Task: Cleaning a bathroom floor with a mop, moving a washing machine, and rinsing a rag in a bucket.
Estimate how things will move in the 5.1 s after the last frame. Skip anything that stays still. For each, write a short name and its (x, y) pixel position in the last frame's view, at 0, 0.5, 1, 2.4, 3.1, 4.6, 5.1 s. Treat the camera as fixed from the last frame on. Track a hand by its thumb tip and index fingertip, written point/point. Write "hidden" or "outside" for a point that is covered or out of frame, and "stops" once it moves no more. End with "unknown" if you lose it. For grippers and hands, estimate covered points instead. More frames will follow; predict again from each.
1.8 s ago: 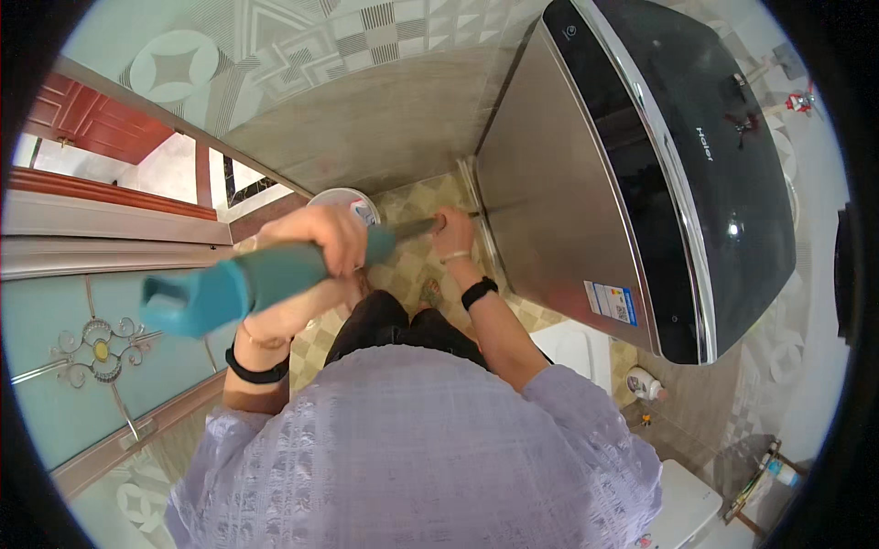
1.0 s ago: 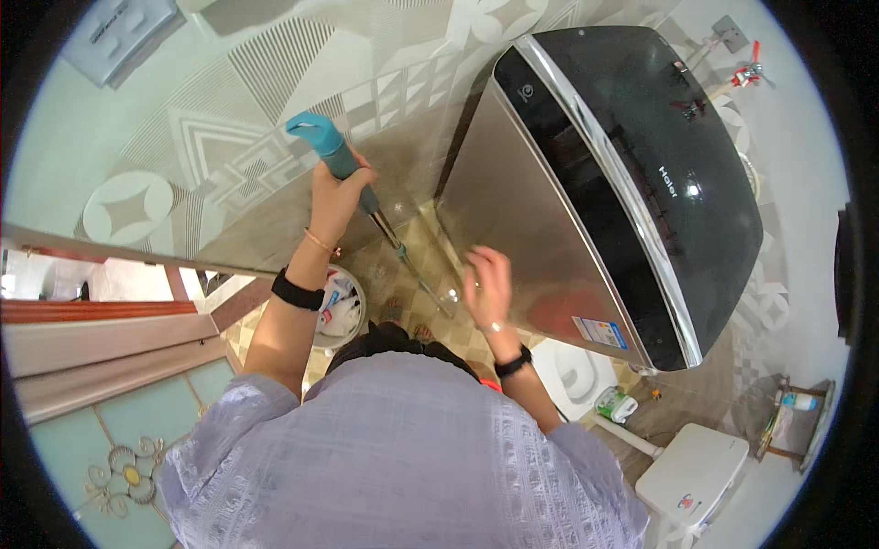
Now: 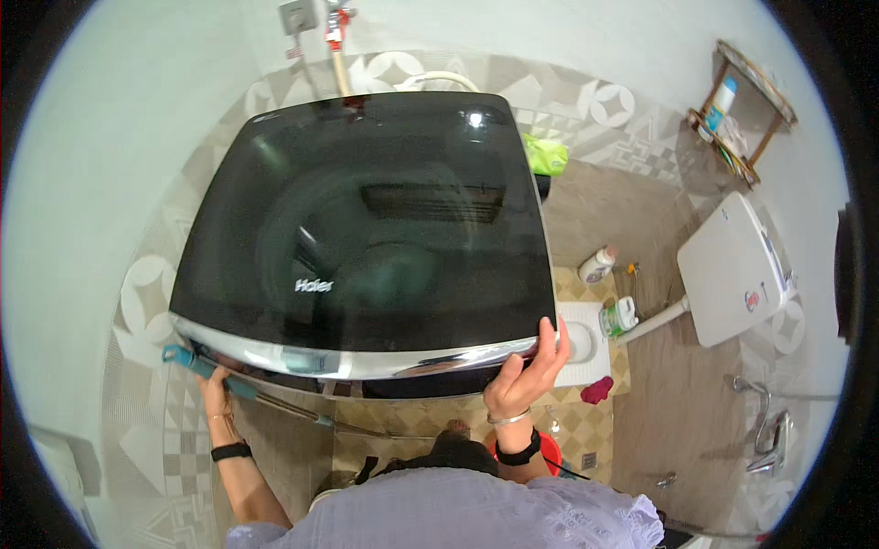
floor squeegee mop with teal handle: (286, 406) (295, 412) (316, 420) (275, 420) (256, 438) (270, 470) (226, 532)
Haier top-loading washing machine: (378, 268) (391, 283) (408, 303) (411, 312) stops
left hand: (224, 371)/(213, 357) (248, 380)/(239, 367) (277, 378)/(271, 375) (201, 483)/(187, 480) (149, 463)/(140, 458) (174, 509)/(157, 503) unknown
right hand: (522, 349)/(553, 319) (587, 303)/(601, 276) (614, 270)/(618, 247) (280, 401)/(273, 396) (282, 428)/(276, 420) (295, 461)/(288, 452) (251, 518)/(248, 512)

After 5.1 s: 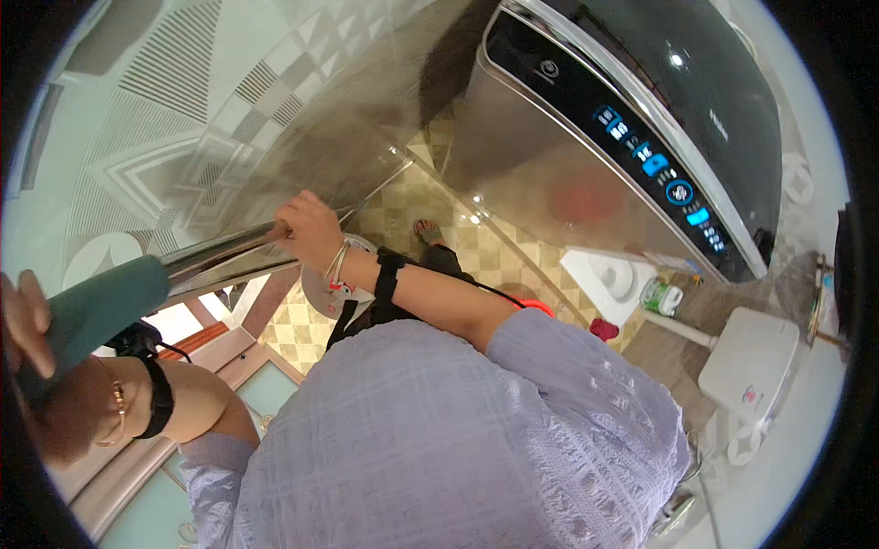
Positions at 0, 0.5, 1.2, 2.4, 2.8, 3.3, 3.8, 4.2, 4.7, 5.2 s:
floor squeegee mop with teal handle: (247, 244) (346, 184) (525, 293) (347, 208) (321, 184) (338, 178) stops
Haier top-loading washing machine: (611, 151) (611, 151) (611, 151) (611, 151) (611, 151) (629, 120) (626, 123) (617, 121) (611, 131) (610, 131)
right hand: (282, 236)/(286, 227) (380, 192)/(389, 186) (524, 270)/(529, 265) (658, 273)/(662, 268) (722, 309)/(728, 307) (744, 297)/(747, 278) (715, 265)/(741, 264) (701, 266)/(737, 265) (692, 270)/(731, 274) (694, 277)/(736, 277)

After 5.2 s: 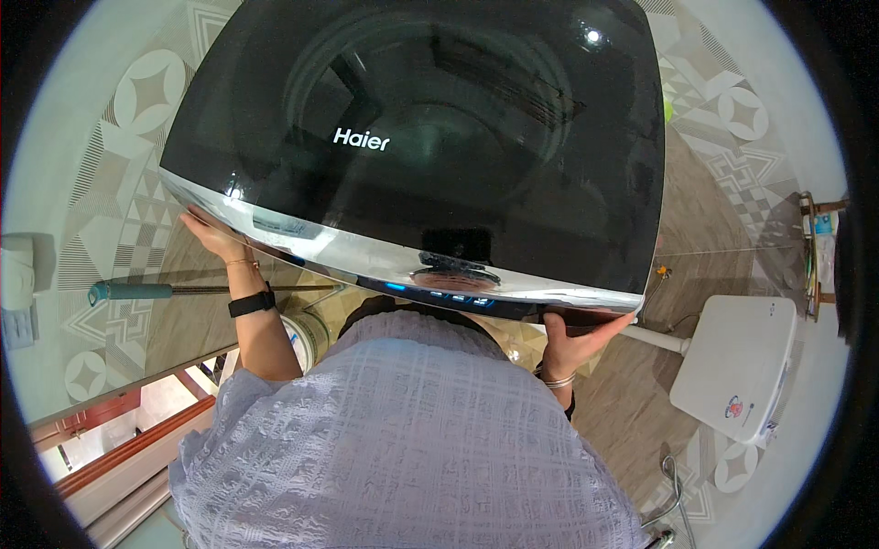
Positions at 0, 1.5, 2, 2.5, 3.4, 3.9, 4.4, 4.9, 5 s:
Haier top-loading washing machine: (419, 172) (420, 172) (420, 174) (420, 176) (420, 177) (416, 174) (407, 147) (412, 123) (412, 117)
right hand: (553, 319)/(631, 300) (542, 318)/(634, 290) (553, 321)/(633, 295) (553, 310)/(634, 294) (553, 314)/(636, 295) (608, 343)/(629, 291) (631, 343)/(629, 298) (622, 336)/(612, 303) (618, 333)/(612, 299)

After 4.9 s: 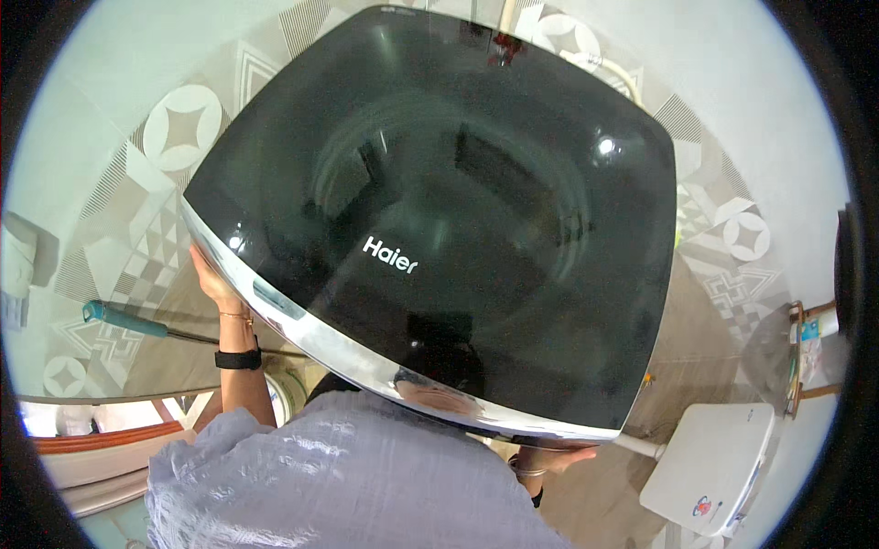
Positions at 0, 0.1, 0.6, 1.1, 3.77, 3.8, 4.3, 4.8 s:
floor squeegee mop with teal handle: (200, 339) (200, 339) (200, 339) (200, 339) (200, 339) (200, 339) (238, 344) (385, 536)
Haier top-loading washing machine: (433, 240) (434, 234) (416, 234) (406, 219) (399, 303) (399, 303) (408, 284) (408, 284)
left hand: (191, 249)/(209, 228) (191, 245)/(209, 228) (200, 260)/(218, 244) (227, 256)/(244, 238) (270, 348)/(240, 316) (272, 348)/(246, 320) (231, 333)/(229, 328) (381, 529)/(404, 525)
right hand: (598, 458)/(593, 425) (594, 456)/(593, 421) (597, 460)/(608, 430) (601, 456)/(622, 438) (593, 420)/(593, 415) (594, 421)/(595, 417) (298, 438)/(301, 431) (387, 478)/(397, 482)

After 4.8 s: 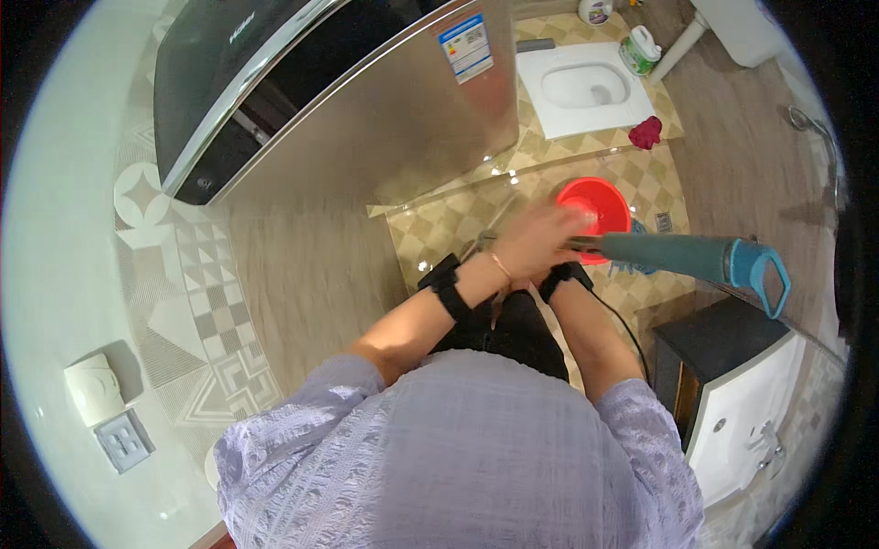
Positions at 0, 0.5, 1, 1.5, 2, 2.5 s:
floor squeegee mop with teal handle: (580, 244) (613, 322) (591, 332) (596, 349) (602, 276) (561, 218)
left hand: (577, 256)/(586, 222) (314, 80)/(258, 72) (304, 73)/(248, 69) (284, 56)/(231, 53) (280, 53)/(226, 51) (274, 52)/(224, 48)
right hand: (522, 197)/(537, 197) (591, 297)/(592, 296) (579, 317)/(581, 314) (578, 341)/(584, 325) (576, 266)/(576, 256) (528, 217)/(529, 217)

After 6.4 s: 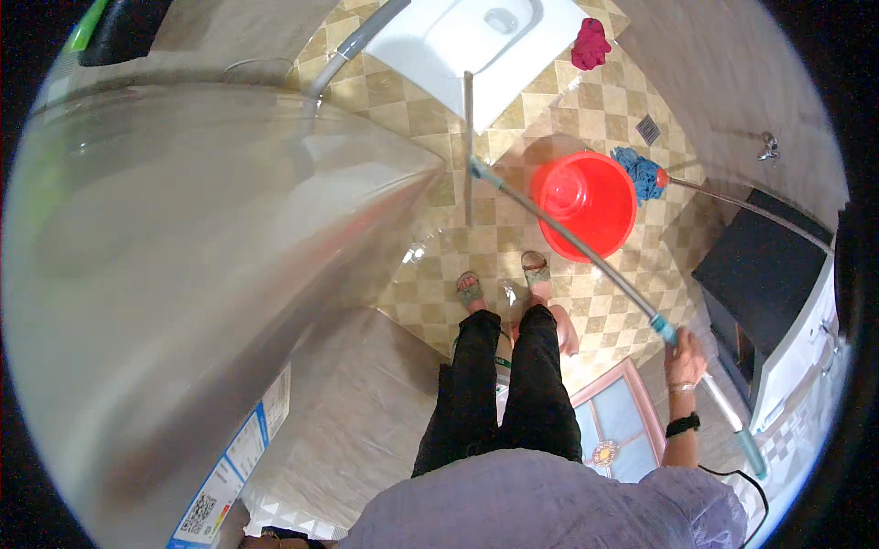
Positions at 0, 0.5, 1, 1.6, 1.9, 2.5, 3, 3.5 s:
floor squeegee mop with teal handle: (659, 325) (644, 310) (651, 375) (620, 395) (582, 355) (621, 349) (578, 388) (556, 378)
right hand: (672, 346)/(680, 335) (641, 314)/(644, 279) (650, 381)/(658, 352) (619, 402)/(623, 377) (579, 355)/(578, 335) (614, 352)/(612, 333) (546, 397)/(546, 377) outside

